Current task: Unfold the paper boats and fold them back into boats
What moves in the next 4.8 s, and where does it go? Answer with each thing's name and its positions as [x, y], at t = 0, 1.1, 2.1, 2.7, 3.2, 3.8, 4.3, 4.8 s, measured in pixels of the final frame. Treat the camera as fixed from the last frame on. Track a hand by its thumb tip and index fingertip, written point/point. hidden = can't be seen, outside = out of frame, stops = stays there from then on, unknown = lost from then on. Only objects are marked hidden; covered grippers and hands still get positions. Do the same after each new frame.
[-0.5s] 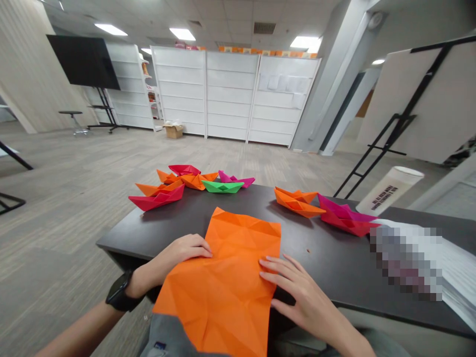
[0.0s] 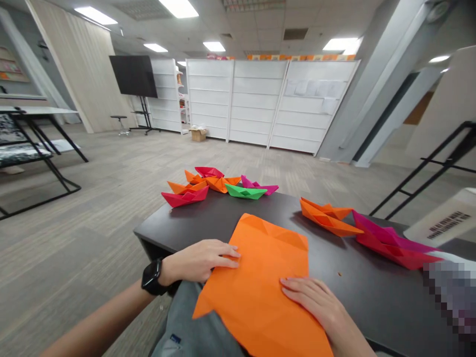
orange origami paper: [262, 278] [273, 248] [273, 249] [270, 255] [271, 255] [271, 271] [275, 256] [269, 278]
left hand: [224, 274]/[239, 269] [260, 267]/[267, 247] [262, 287]/[273, 270] [249, 264]/[251, 267] [253, 255]/[248, 241] [247, 271]/[248, 269] [249, 259]/[247, 261] [240, 279]/[253, 271]
right hand: [301, 320]/[282, 296] [295, 266]/[293, 265] [294, 275]/[290, 275] [300, 335]/[287, 271] [295, 265]/[287, 263] [297, 298]/[282, 276] [294, 294]/[288, 285] [309, 287]/[287, 268]

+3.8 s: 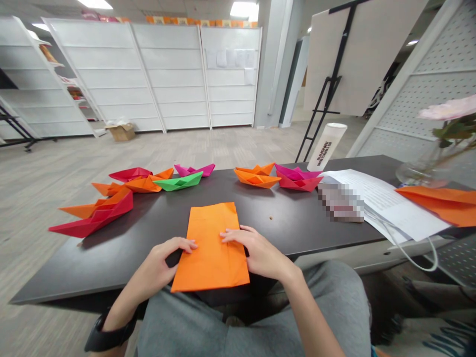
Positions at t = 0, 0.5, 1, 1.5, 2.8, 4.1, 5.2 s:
orange origami paper: [212, 246] [214, 230] [213, 252] [214, 256] [212, 227] [210, 230] [211, 241]
left hand: [189, 259]/[191, 256] [187, 247]/[190, 248] [187, 269]/[198, 254] [186, 267]/[205, 256] [205, 276]/[211, 246] [191, 241]/[185, 230] [195, 261]/[207, 263]
right hand: [237, 255]/[221, 245] [234, 254]/[228, 249] [245, 241]/[227, 234] [237, 237]/[232, 222] [215, 267]/[214, 238] [234, 244]/[230, 243] [242, 240]/[239, 216]

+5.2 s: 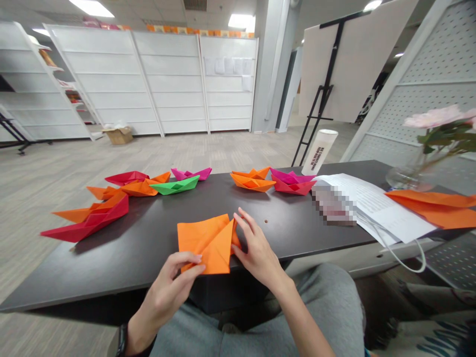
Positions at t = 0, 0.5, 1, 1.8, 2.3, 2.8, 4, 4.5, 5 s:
orange origami paper: [206, 244] [211, 253] [206, 231] [205, 230] [212, 235] [212, 236] [213, 236] [210, 238] [206, 263]
left hand: [189, 265]/[202, 267] [185, 276]/[212, 264] [205, 255]/[211, 247] [203, 272]/[213, 248] [195, 244]/[201, 233] [204, 245]/[204, 237] [202, 247]/[205, 241] [199, 262]/[198, 242] [179, 277]/[184, 269]
right hand: [237, 244]/[234, 219] [247, 249]/[234, 239] [232, 250]/[226, 244] [219, 248]/[213, 240] [222, 247]/[215, 245] [224, 246]/[218, 244] [224, 243]/[226, 241] [237, 255]/[229, 236] [236, 266]/[225, 256]

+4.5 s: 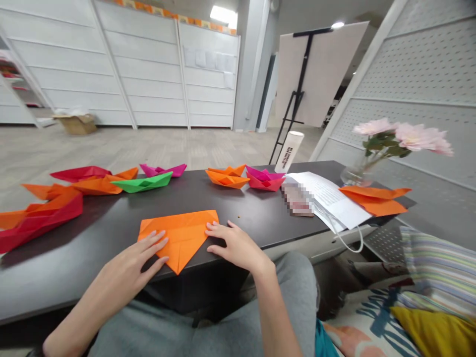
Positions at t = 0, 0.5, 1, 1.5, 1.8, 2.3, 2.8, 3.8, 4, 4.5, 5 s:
orange origami paper: [180, 236] [174, 262] [182, 239] [187, 235] [187, 230] [188, 225] [187, 221] [189, 225] [188, 219] [188, 218] [195, 221]
left hand: [167, 261]/[167, 241] [142, 279]/[149, 271] [152, 239]/[148, 230] [155, 263]/[161, 248] [147, 246]/[154, 246] [158, 233]/[165, 221] [180, 260]/[187, 232] [186, 230]/[193, 209] [184, 226]/[192, 199] [186, 212]/[185, 211] [184, 223]/[185, 223]
right hand: [207, 250]/[200, 232] [206, 261]/[195, 252] [211, 226]/[210, 218] [213, 259]/[205, 235] [219, 246]/[209, 237] [218, 228]/[212, 219] [168, 263]/[173, 233] [209, 247]/[206, 237] [208, 236]/[205, 232] [221, 224]/[213, 211] [219, 218]/[216, 233]

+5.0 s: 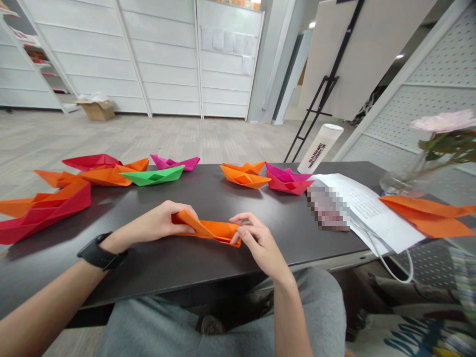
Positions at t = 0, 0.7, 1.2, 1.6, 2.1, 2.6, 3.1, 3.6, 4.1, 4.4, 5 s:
orange origami paper: [208, 229] [206, 232] [199, 235] [198, 236] [197, 229] [203, 226] [207, 213] [223, 200] stops
left hand: [196, 231]/[197, 228] [197, 230]/[202, 226] [200, 223]/[198, 225] [200, 226]/[198, 224] [200, 223]/[204, 217] [194, 243]/[207, 216] [195, 224]/[193, 207] [196, 212]/[190, 207] [193, 203]/[191, 191] [191, 204]/[188, 204] [192, 213]/[195, 198]
right hand: [238, 229]/[232, 246] [236, 237]/[231, 214] [236, 235]/[228, 229] [231, 240]/[226, 237] [241, 251]/[222, 243] [239, 224]/[246, 213] [242, 221]/[237, 225] [253, 213]/[249, 214] [248, 215]/[246, 211] [248, 216]/[247, 217] [248, 216]/[248, 219]

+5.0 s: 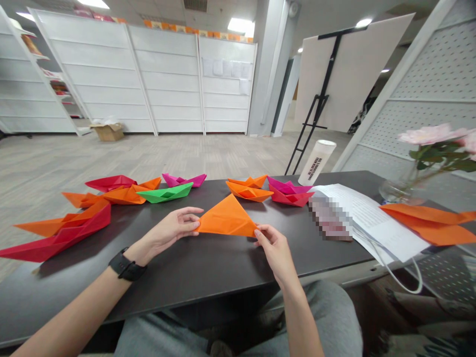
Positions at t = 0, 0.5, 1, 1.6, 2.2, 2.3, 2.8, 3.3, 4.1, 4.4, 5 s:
orange origami paper: [228, 218] [227, 219] [226, 218] [223, 249] [218, 246] [218, 245] [215, 225] [215, 236] [225, 240] [225, 241] [230, 250]
left hand: [202, 228]/[204, 213] [203, 229]/[202, 227] [201, 223]/[200, 223] [202, 220]/[202, 218] [216, 238]/[215, 231] [217, 238]/[217, 233] [216, 237]/[211, 230] [202, 223]/[188, 223] [205, 228]/[202, 225] [206, 227]/[214, 226] [223, 245]/[215, 237]
right hand: [253, 228]/[253, 232] [255, 228]/[252, 231] [254, 229]/[248, 231] [250, 233]/[256, 212] [215, 247]/[210, 240] [217, 246]/[209, 244] [219, 249]/[213, 238] [236, 240]/[233, 221] [245, 238]/[233, 233] [244, 239]/[237, 236] [238, 239]/[238, 239]

